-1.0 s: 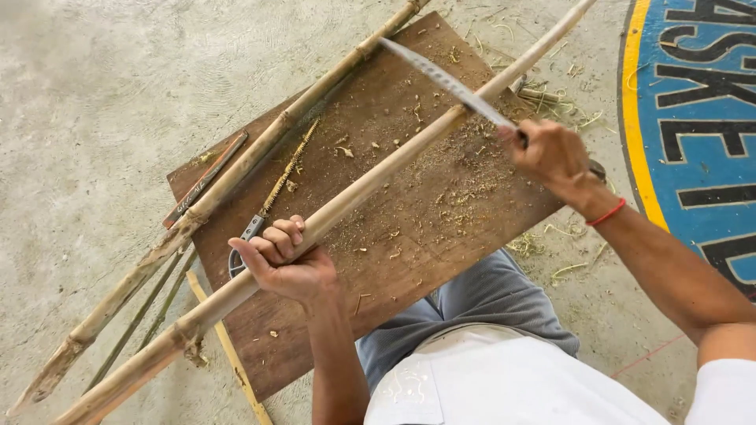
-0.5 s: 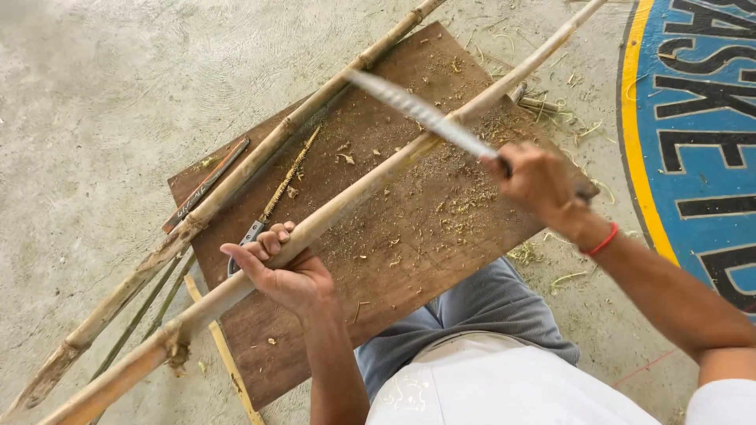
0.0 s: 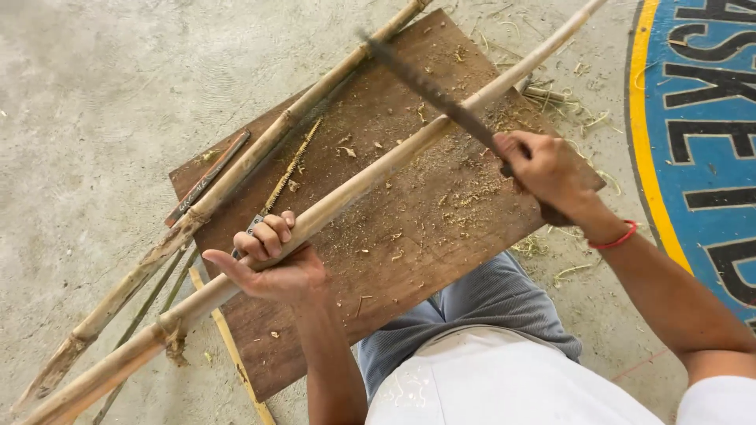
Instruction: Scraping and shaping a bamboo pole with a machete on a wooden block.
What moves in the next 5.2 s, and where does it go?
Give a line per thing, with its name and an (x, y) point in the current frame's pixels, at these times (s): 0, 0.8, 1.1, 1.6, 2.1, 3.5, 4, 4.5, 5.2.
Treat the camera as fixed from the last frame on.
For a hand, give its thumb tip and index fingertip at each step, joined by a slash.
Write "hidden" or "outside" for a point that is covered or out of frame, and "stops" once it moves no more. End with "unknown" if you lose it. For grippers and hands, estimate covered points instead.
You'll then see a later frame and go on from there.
machete with wooden handle: (470, 125) (499, 128) (501, 130) (502, 127) (498, 131) (521, 129) (485, 153) (486, 116) (482, 121)
left hand: (204, 263)/(257, 265) (212, 271)/(267, 271) (206, 272)/(263, 270) (207, 273)/(263, 270) (219, 284)/(273, 271) (226, 274)/(273, 269) (212, 257)/(264, 264) (217, 252)/(268, 262) (207, 251)/(257, 258)
right hand: (497, 139)/(502, 155) (521, 131)/(506, 152) (522, 139)/(509, 160) (520, 138)/(504, 160) (520, 134)/(509, 154) (533, 132)/(516, 148) (510, 152)/(501, 174) (495, 146)/(519, 152) (502, 144)/(523, 154)

